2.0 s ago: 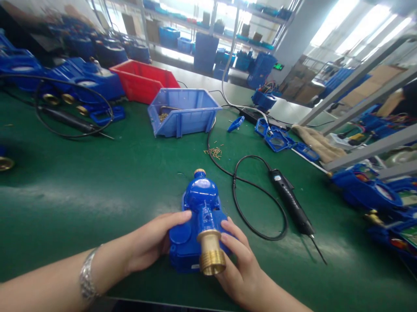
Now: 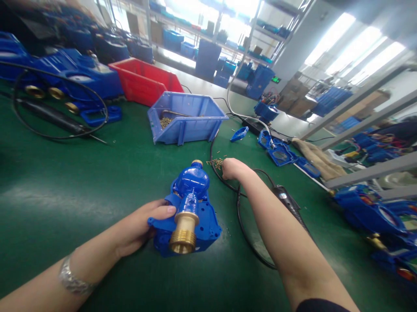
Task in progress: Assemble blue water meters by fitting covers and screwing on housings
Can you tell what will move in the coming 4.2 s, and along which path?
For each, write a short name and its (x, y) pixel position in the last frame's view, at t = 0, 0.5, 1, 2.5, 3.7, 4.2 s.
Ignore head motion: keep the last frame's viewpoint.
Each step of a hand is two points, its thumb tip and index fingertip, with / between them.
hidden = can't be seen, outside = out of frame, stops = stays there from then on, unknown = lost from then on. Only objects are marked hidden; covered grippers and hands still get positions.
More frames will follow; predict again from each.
small brass screws: hidden (213, 199) (207, 199) (214, 235) (232, 197) hidden
left hand: (180, 207)/(192, 205) (181, 207)/(195, 204) (180, 208)/(194, 204) (180, 208)/(191, 210) (183, 210)/(191, 209) (182, 216)/(180, 207)
right hand: (215, 163)/(219, 167) (212, 201)/(214, 200) (206, 200)/(209, 203) (218, 236)/(213, 244) (236, 188)/(236, 191) (199, 252)/(197, 258)

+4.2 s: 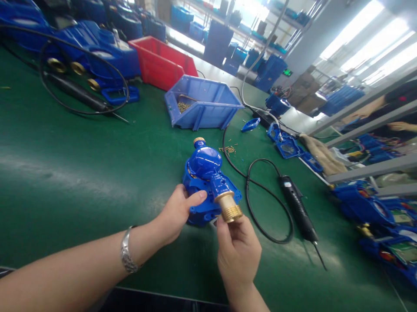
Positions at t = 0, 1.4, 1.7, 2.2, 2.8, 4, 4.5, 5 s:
blue water meter with brass fittings: (207, 185) (224, 201) (225, 201) (224, 200) (224, 201) (223, 203) (224, 204) (220, 202)
black corded electric screwdriver: (299, 209) (351, 194) (394, 196) (296, 145) (300, 154) (343, 193) (337, 201) (400, 234)
left hand: (209, 189)/(201, 184) (217, 198)/(213, 196) (216, 198)/(216, 197) (215, 198)/(215, 193) (217, 199)/(211, 192) (217, 201)/(212, 193) (217, 202)/(210, 192) (217, 199)/(215, 194)
right hand: (221, 219)/(219, 223) (338, 191)/(354, 182) outside (265, 156)/(275, 146) (262, 162)/(272, 154) (293, 196)/(306, 184) (294, 201)/(306, 185) outside

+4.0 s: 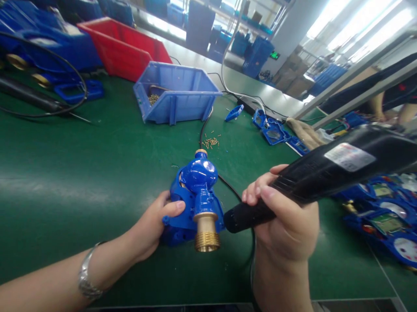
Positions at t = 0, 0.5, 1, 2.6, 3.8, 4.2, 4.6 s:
black corded electric screwdriver: (316, 178) (307, 187) (371, 226) (299, 201) hidden hidden hidden
left hand: (189, 200)/(191, 190) (188, 201)/(189, 189) (187, 198)/(194, 191) (189, 203)/(192, 192) (185, 174)/(179, 196) (200, 144)/(199, 139) (203, 141)/(199, 137)

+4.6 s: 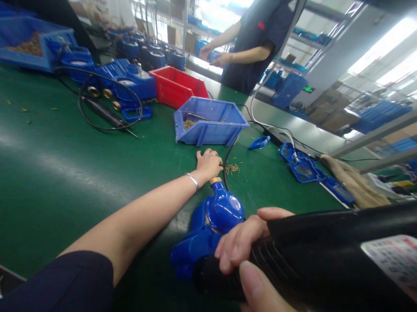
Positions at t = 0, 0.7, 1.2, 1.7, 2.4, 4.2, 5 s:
blue water meter with brass fittings: (208, 229) (208, 229) (208, 229) (208, 229) (214, 245) (227, 270) (222, 281)
black corded electric screwdriver: (313, 260) (320, 259) (315, 264) (295, 219) (276, 177) (324, 243) (324, 256)
left hand: (223, 166)/(220, 162) (209, 185)/(203, 186) (213, 227)/(204, 231) (210, 209)/(206, 214) (210, 247)/(204, 212) (201, 243)/(202, 215) outside/(268, 273)
right hand: (250, 255)/(266, 210) (244, 252)/(263, 215) (238, 258)/(259, 217) unknown

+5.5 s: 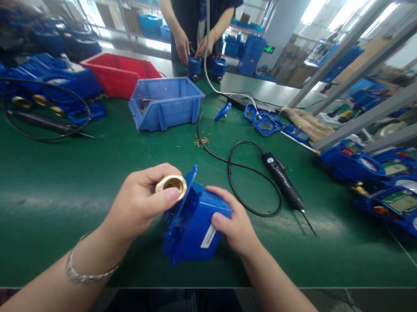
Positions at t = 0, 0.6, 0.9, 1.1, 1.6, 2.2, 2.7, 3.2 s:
blue water meter with brass fittings: (194, 218) (194, 215) (197, 215) (198, 214) (199, 217) (211, 215) (233, 218) (219, 212)
left hand: (186, 194)/(186, 197) (166, 207)/(180, 199) (178, 207)/(186, 201) (186, 207)/(194, 201) (206, 220)/(201, 216) (176, 265)/(163, 215) (188, 271)/(183, 262) (200, 218)/(204, 194)
right hand: (208, 216)/(205, 190) (221, 193)/(212, 189) (222, 192)/(211, 189) (222, 191)/(212, 188) (215, 190)/(208, 192) (237, 199)/(226, 194) (249, 195)/(233, 194) (252, 178)/(218, 187)

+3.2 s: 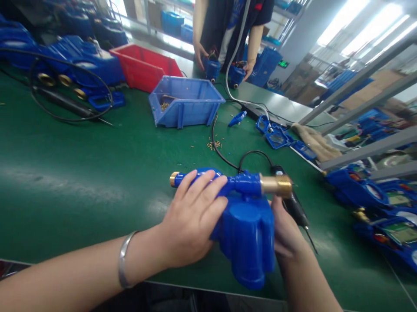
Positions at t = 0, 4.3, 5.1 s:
blue water meter with brass fittings: (238, 218) (210, 204) (211, 205)
right hand: (276, 191)/(235, 193) (195, 236)/(209, 207) (192, 239)/(215, 206)

